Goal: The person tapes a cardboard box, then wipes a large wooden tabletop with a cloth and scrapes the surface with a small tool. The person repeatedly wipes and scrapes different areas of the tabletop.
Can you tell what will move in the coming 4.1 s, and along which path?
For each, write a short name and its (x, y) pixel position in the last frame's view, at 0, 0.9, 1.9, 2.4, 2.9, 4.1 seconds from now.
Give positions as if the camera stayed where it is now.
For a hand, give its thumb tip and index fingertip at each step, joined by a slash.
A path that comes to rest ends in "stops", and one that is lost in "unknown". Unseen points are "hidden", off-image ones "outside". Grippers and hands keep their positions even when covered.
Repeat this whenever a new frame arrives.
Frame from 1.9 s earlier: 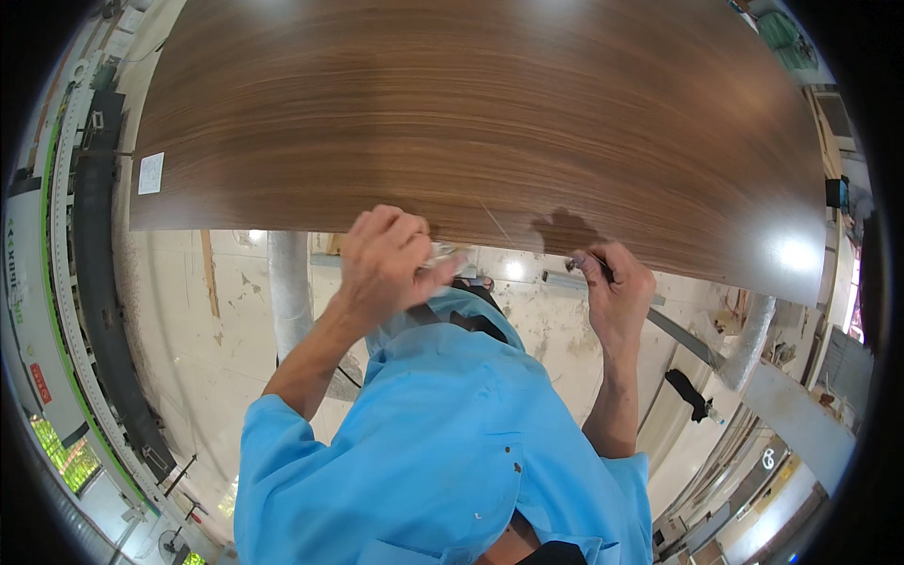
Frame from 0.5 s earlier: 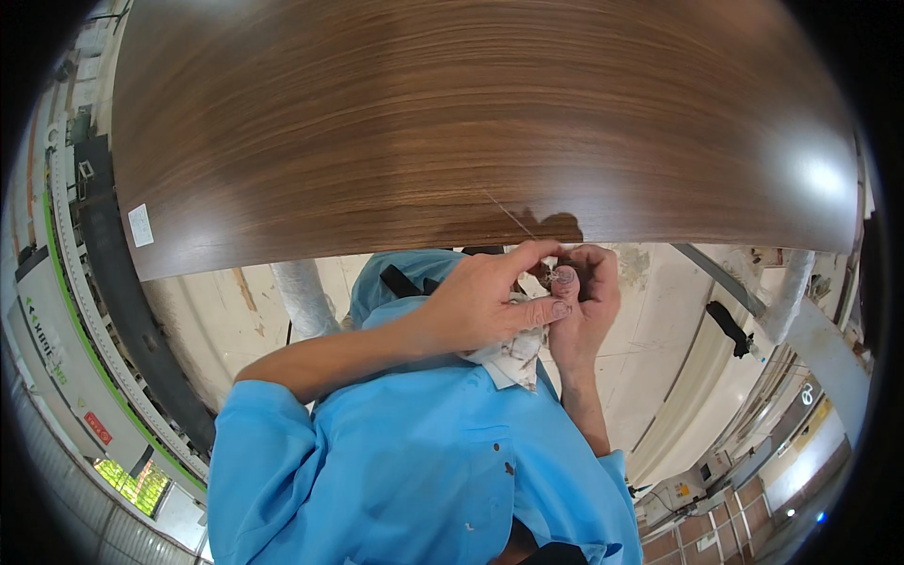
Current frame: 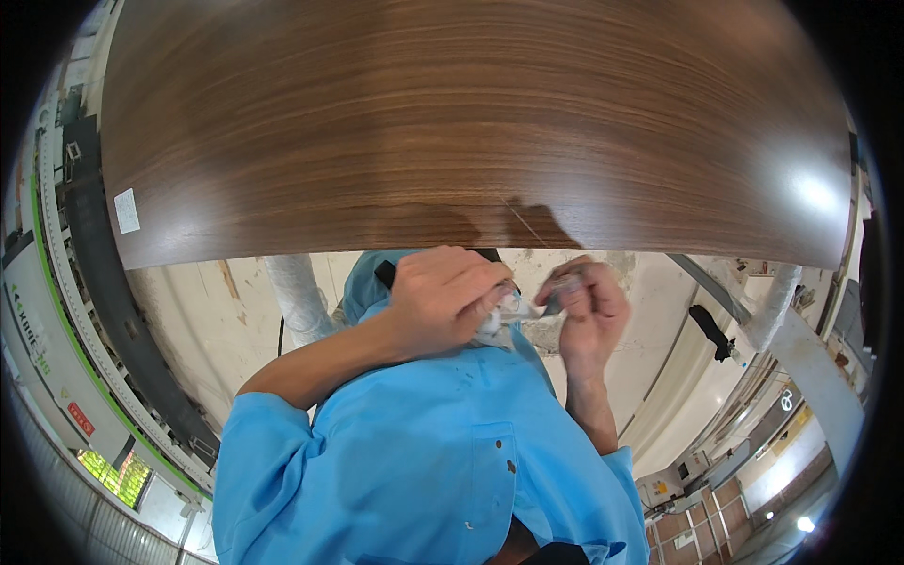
stained white cloth: (503, 314) (363, 204) (372, 205) stops
small metal scraper blade: (559, 290) (522, 218) (514, 217) (520, 212) (505, 218) (512, 212)
left hand: (505, 297)/(511, 280) (341, 168)/(341, 169) (341, 157)/(341, 160) (342, 158)/(342, 161) (342, 160)/(343, 161) (340, 165)/(341, 165)
right hand: (567, 276)/(561, 272) (524, 231)/(535, 228) (525, 231)/(535, 223) (522, 231)/(529, 222) (521, 234)/(527, 225) (516, 223)/(526, 221)

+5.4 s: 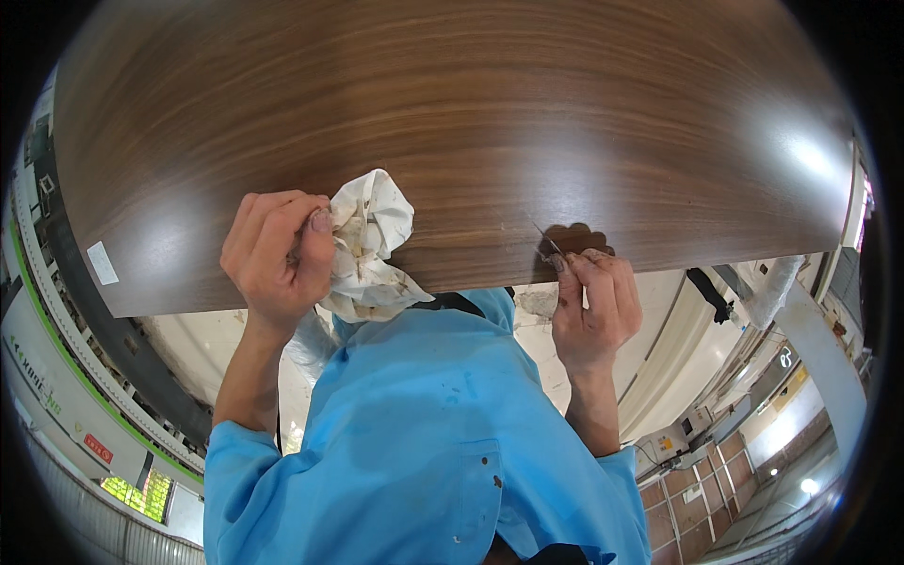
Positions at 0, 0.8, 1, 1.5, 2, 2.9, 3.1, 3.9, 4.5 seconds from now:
stained white cloth: (367, 246) (360, 245) (361, 245) (363, 245) (365, 246) (396, 25) (399, 31) (391, 26) (387, 22)
small metal scraper blade: (551, 247) (542, 260) (549, 263) (550, 256) (538, 274) (532, 276) (554, 264) (542, 263) (534, 261)
left hand: (316, 208)/(318, 202) (312, 207)/(313, 201) (308, 207)/(312, 202) (310, 205)/(313, 202) (309, 206)/(312, 203) (328, 1)/outside stops
right hand: (546, 265)/(559, 262) (549, 274)/(558, 268) (564, 272)/(569, 264) (565, 264)/(569, 257) (563, 275)/(565, 271) (547, 287)/(553, 281) (554, 278)/(564, 275) stops

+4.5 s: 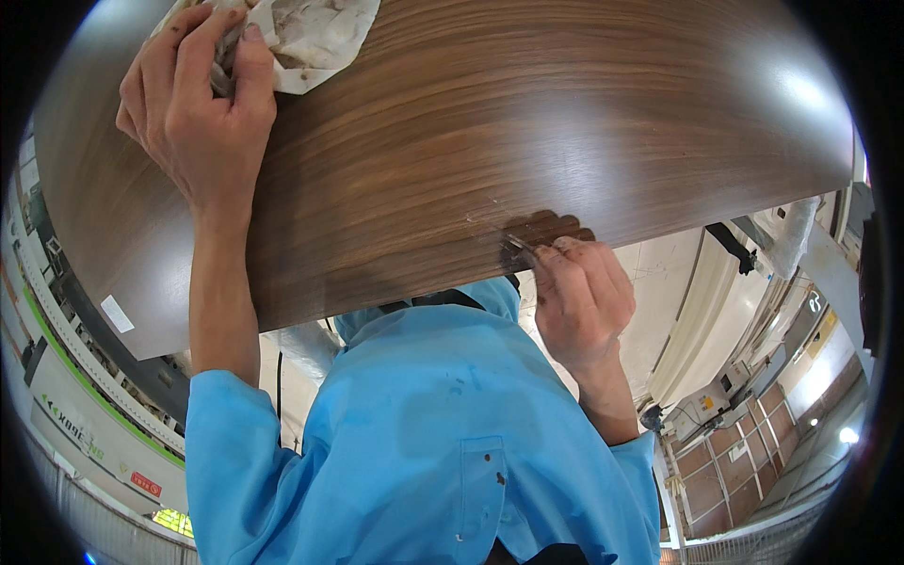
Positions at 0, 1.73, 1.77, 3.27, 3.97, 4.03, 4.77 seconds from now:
stained white cloth: (311, 38) (563, 245) (546, 256) (232, 160) (171, 142) (170, 140) (163, 155)
small metal scraper blade: (518, 246) (741, 291) (748, 291) (434, 168) (495, 196) (492, 190) (501, 216)
left hand: (244, 35)/(233, 16) (536, 266)/(576, 236) (530, 278)/(567, 250) (214, 188)/(181, 210) (161, 173)/(139, 202) (157, 170)/(136, 201) (150, 190)/(134, 221)
right hand: (544, 255)/(549, 250) (700, 289)/(719, 278) (715, 290)/(734, 280) (446, 146)/(433, 157) (510, 168)/(492, 193) (503, 158)/(484, 183) (513, 189)/(497, 211)

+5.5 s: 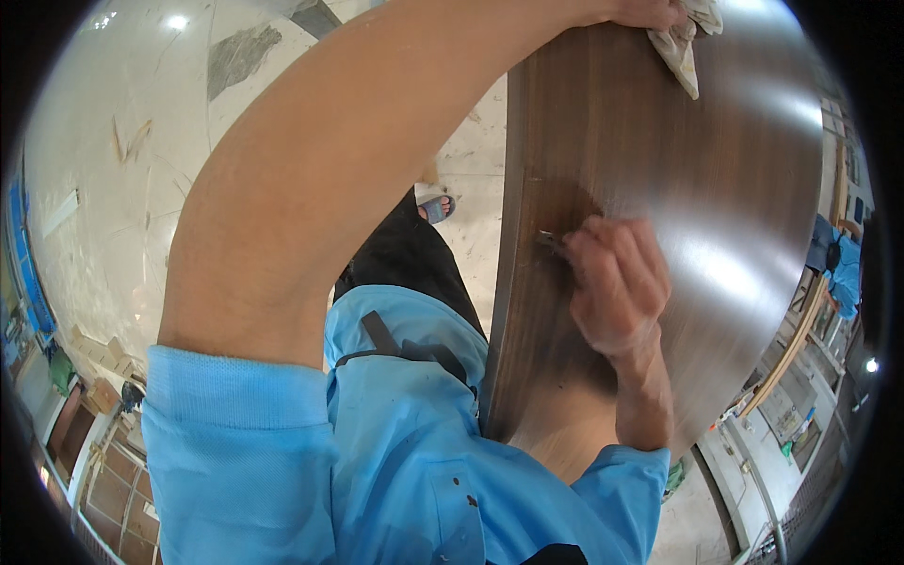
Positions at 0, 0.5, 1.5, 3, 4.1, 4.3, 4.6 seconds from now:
stained white cloth: (684, 40) (684, 36) (686, 48) (691, 63) (697, 69) (694, 64) (695, 62)
small metal scraper blade: (551, 240) (542, 257) (532, 281) (532, 287) (595, 247) (538, 278) (562, 270)
right hand: (565, 267)/(570, 252) (564, 274)/(570, 256) (548, 282)/(557, 283) (557, 293)/(566, 293) (586, 265)/(597, 268) (575, 279)/(584, 281) (565, 279)/(578, 272)

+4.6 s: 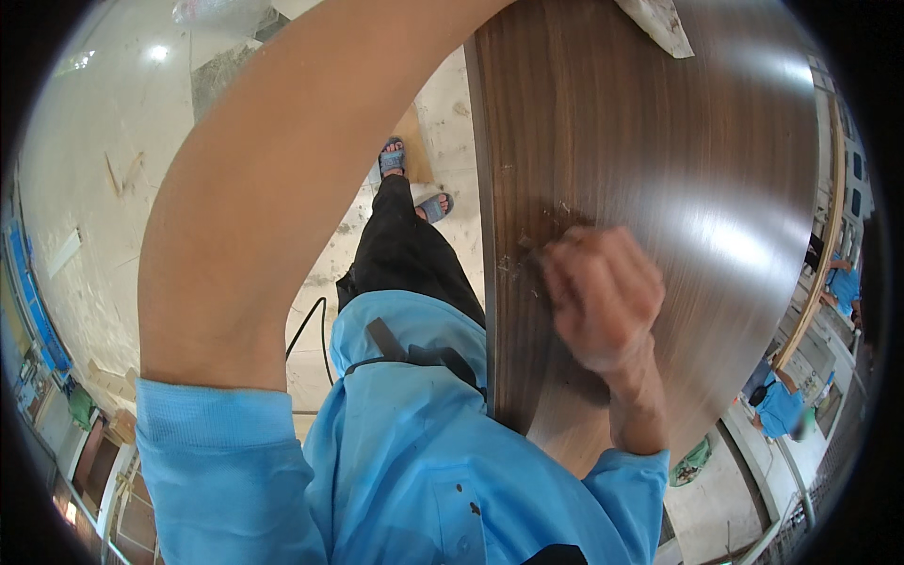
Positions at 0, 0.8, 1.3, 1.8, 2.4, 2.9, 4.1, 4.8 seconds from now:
stained white cloth: (658, 24) (530, 360) (570, 257) outside outside outside stops
small metal scraper blade: (537, 257) (741, 291) (688, 282) (590, 153) (551, 186) (517, 224) (518, 242) (524, 226)
left hand: outside (506, 337)/(525, 316) (538, 289)/(560, 269) outside outside stops
right hand: (543, 266)/(553, 258) (734, 294)/(748, 276) (701, 255)/(693, 239) (602, 168)/(608, 158) (566, 192)/(569, 191) (550, 218)/(548, 215) (543, 233)/(538, 231) (550, 223)/(546, 224)

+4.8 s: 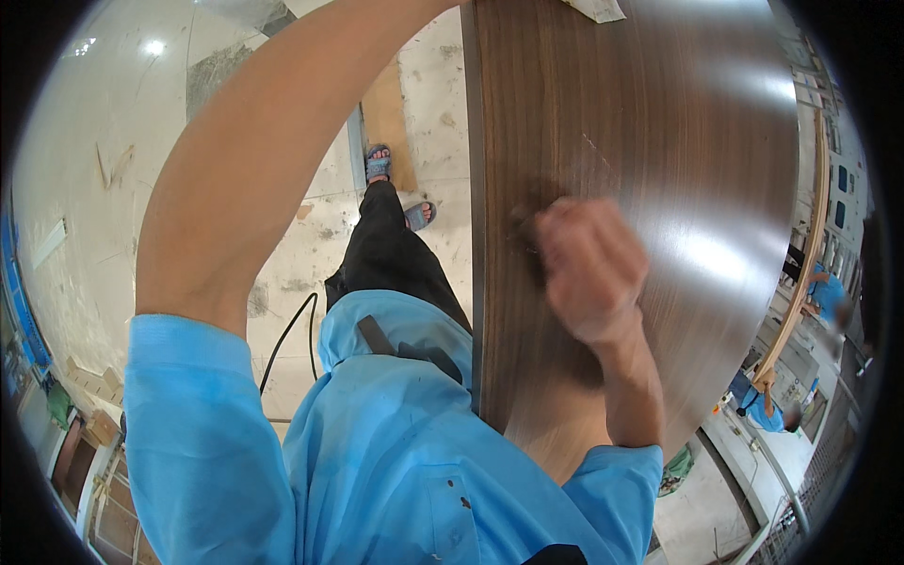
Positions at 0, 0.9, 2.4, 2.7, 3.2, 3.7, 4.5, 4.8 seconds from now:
stained white cloth: (597, 8) (596, 9) outside (505, 403) outside (153, 47) hidden hidden
small metal scraper blade: (530, 220) (518, 151) (646, 388) (673, 386) (479, 423) hidden hidden hidden
left hand: outside outside outside (481, 415)/(501, 414) outside (158, 32)/(163, 27) unknown
right hand: (555, 218)/(553, 218) (546, 172)/(541, 170) (645, 364)/(650, 339) (712, 404)/(719, 355) (519, 431)/(528, 410) (483, 343)/(499, 351) (440, 6)/(473, 4) outside

